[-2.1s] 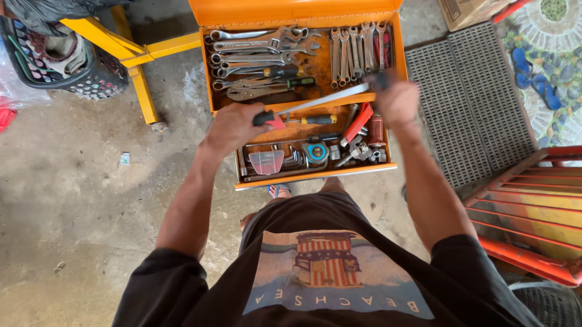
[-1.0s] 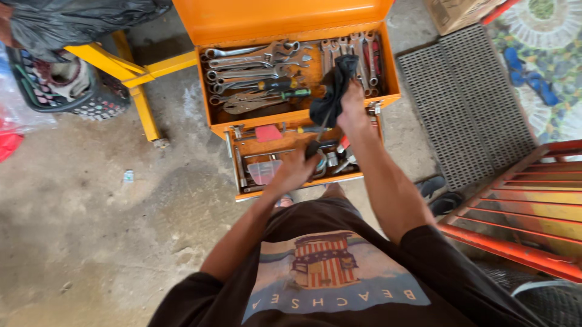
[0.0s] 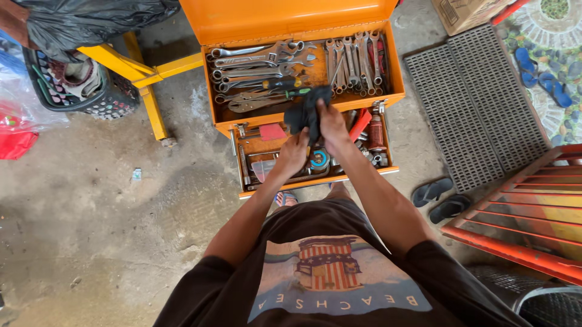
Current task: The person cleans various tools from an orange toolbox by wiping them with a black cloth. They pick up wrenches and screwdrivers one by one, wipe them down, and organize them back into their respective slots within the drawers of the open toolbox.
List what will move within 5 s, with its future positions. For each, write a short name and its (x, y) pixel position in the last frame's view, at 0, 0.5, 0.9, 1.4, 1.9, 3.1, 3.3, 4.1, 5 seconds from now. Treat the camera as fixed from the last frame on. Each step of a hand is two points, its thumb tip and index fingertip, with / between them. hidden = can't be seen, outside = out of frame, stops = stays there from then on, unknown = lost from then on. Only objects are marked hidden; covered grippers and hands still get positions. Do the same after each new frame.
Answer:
black cloth: (307, 109) (304, 104) (323, 85) (312, 105) (303, 133) (356, 74) (331, 76) (318, 105) (326, 79)
long screwdriver with black and orange handle: (320, 104) (318, 101) (323, 113) (323, 98) (278, 73) (288, 114) (310, 133) (295, 119) (310, 126)
left hand: (305, 136)/(304, 139) (306, 128)/(308, 119) (308, 134)/(310, 147) (305, 118)/(307, 125) (281, 122)/(284, 112) (282, 127)/(285, 130) (308, 130)/(312, 139) (288, 125)/(288, 138) (312, 126)/(309, 124)
right hand: (322, 98)/(315, 105) (318, 98)/(310, 99) (344, 67)/(331, 69) (338, 102)/(317, 103) (294, 119)/(292, 119) (383, 62)/(360, 57) (332, 77)/(333, 63) (323, 93)/(327, 82) (340, 61)/(337, 60)

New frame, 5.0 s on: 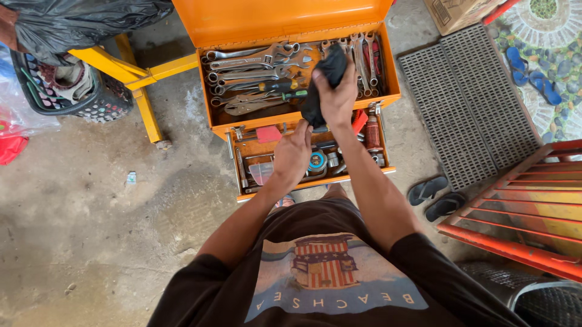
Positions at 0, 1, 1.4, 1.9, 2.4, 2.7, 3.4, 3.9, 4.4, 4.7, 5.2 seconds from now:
black cloth: (324, 82) (328, 81) (354, 100) (340, 113) (333, 134) (342, 135) (337, 144) (322, 110) (356, 94) (303, 125) (307, 126)
long screwdriver with black and orange handle: (308, 128) (300, 129) (278, 106) (271, 101) stops
short screwdriver with black and yellow handle: (308, 127) (308, 127) (308, 127) (308, 127) (308, 127) (311, 127) (322, 130) (313, 144) (312, 132) (302, 106) (298, 118)
left hand: (311, 128)/(307, 126) (294, 142)/(296, 133) (273, 111)/(272, 106) (274, 105)/(274, 102) (309, 138)/(307, 130) (314, 131)/(304, 123) (315, 146)/(309, 133) (314, 131)/(314, 131) (303, 135)/(301, 132) (291, 121)/(292, 115) (292, 122)/(289, 113)
right hand: (338, 64)/(334, 63) (332, 73)/(336, 93) (354, 77)/(369, 78) (336, 104)/(341, 99) (329, 127)/(338, 121) (342, 130)/(351, 125) (350, 134)/(336, 132) (333, 98)/(322, 100) (365, 79)/(357, 80) (311, 111)/(306, 107) (308, 106)/(315, 115)

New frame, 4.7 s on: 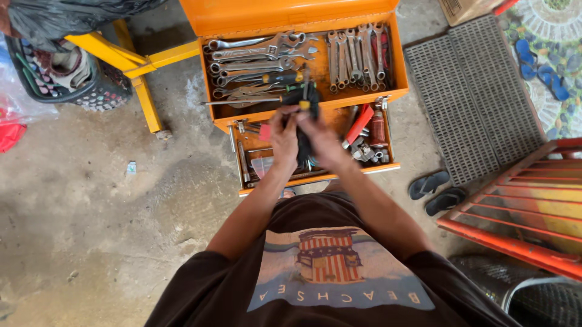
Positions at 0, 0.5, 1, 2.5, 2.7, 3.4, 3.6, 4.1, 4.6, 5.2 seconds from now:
black cloth: (305, 123) (309, 124) (342, 85) (344, 70) (342, 66) (313, 119) (318, 98) (319, 103) (345, 78) (322, 88)
short screwdriver with black and yellow handle: (305, 104) (301, 116) (316, 127) (331, 98) (330, 103) (307, 117) (316, 115) (308, 110) (324, 123) (325, 128)
left hand: (292, 118)/(294, 112) (294, 119)/(291, 110) (308, 135)/(304, 136) (321, 121)/(318, 118) (325, 125)/(323, 122) (298, 114)/(292, 120) (311, 117)/(305, 120) (309, 113)/(304, 115) (306, 135)/(308, 127) (309, 139)/(312, 134)
right hand: (313, 108)/(308, 104) (311, 104)/(318, 112) (362, 69)/(359, 83) (345, 66)/(343, 62) (343, 66)/(339, 67) (307, 105)/(312, 98) (323, 79)/(332, 97) (320, 99)/(323, 100) (374, 50)/(358, 60) (336, 63)/(330, 84)

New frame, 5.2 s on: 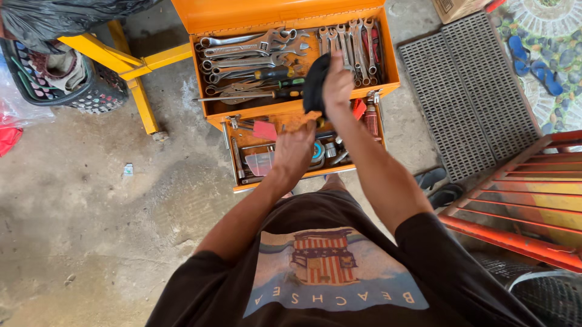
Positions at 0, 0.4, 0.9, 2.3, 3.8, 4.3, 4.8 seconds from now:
black cloth: (316, 84) (301, 103) (303, 91) (310, 115) (336, 97) (326, 121) (346, 87)
short screwdriver with black and yellow handle: (318, 123) hidden hidden (303, 110) (313, 119) (314, 117) (325, 121)
left hand: (304, 134)/(307, 129) (294, 116)/(290, 114) (302, 125)/(305, 117) (293, 109)/(293, 109) (295, 129)/(298, 125) (295, 120)/(303, 111) (314, 131)/(315, 128)
right hand: (329, 57)/(325, 79) (302, 89)/(309, 93) (318, 67)/(319, 86) (314, 92)/(322, 90) (365, 63)/(346, 70) (344, 82)/(338, 108) (382, 60)/(358, 67)

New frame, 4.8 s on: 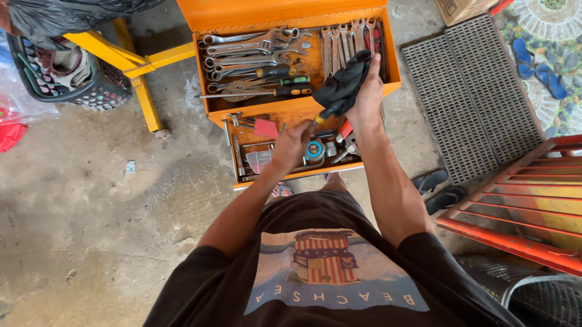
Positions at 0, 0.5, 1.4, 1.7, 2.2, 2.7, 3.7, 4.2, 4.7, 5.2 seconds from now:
black cloth: (344, 84) (348, 90) (306, 98) (310, 112) (304, 108) (314, 97) (314, 100) (330, 112) (324, 106) (340, 100)
short screwdriver with black and yellow handle: (323, 117) (315, 109) hidden hidden hidden hidden hidden (307, 116) (319, 124) (307, 120)
left hand: (312, 127)/(313, 124) (282, 102)/(299, 99) (294, 109)/(297, 107) (300, 120)/(305, 114) (295, 116)/(294, 118) (313, 133)/(313, 130) (306, 130)/(311, 123) (287, 122)/(298, 114) (303, 140)/(309, 131) (286, 124)/(295, 121)
right hand: (379, 57)/(356, 64) (366, 64)/(338, 71) (311, 102)/(315, 88) (316, 87)/(316, 93) (312, 100)/(315, 101) (325, 74)/(326, 94) (329, 74)/(329, 101) (333, 86)/(335, 93) (330, 80)/(336, 94) (360, 75)/(338, 85)

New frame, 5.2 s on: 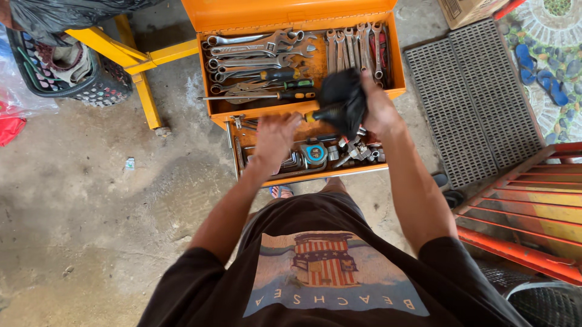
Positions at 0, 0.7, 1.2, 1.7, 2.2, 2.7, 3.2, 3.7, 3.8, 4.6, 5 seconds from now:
black cloth: (344, 98) (340, 88) (356, 90) (349, 103) (369, 104) (366, 111) (315, 137) (322, 114) (332, 94) (312, 84) (406, 29)
short screwdriver with black and yellow handle: (312, 116) (330, 124) (272, 75) (255, 64) stops
long screwdriver with dark glossy handle: (300, 141) (300, 141) (300, 141) (300, 141) (300, 141) (294, 130) (301, 73) (277, 67) (302, 62) (313, 77) (334, 101)
left hand: (289, 120)/(298, 118) (322, 137)/(322, 132) (255, 85)/(259, 89) (240, 74)/(239, 68) (292, 140)/(294, 135) (280, 137)/(282, 130) (297, 91)/(291, 83) (289, 96)/(291, 101) (297, 103)/(297, 105) (310, 121)/(309, 130) (309, 144)/(307, 148)
right hand: (365, 73)/(342, 83) (372, 55)/(355, 71) (393, 79)/(368, 66) (383, 88)/(359, 78) (400, 97)/(384, 85) (392, 105)/(371, 95) (322, 114)/(321, 116) (331, 108)/(337, 93) (358, 90)/(340, 80) (334, 72)/(324, 73) (421, 17)/(407, 8)

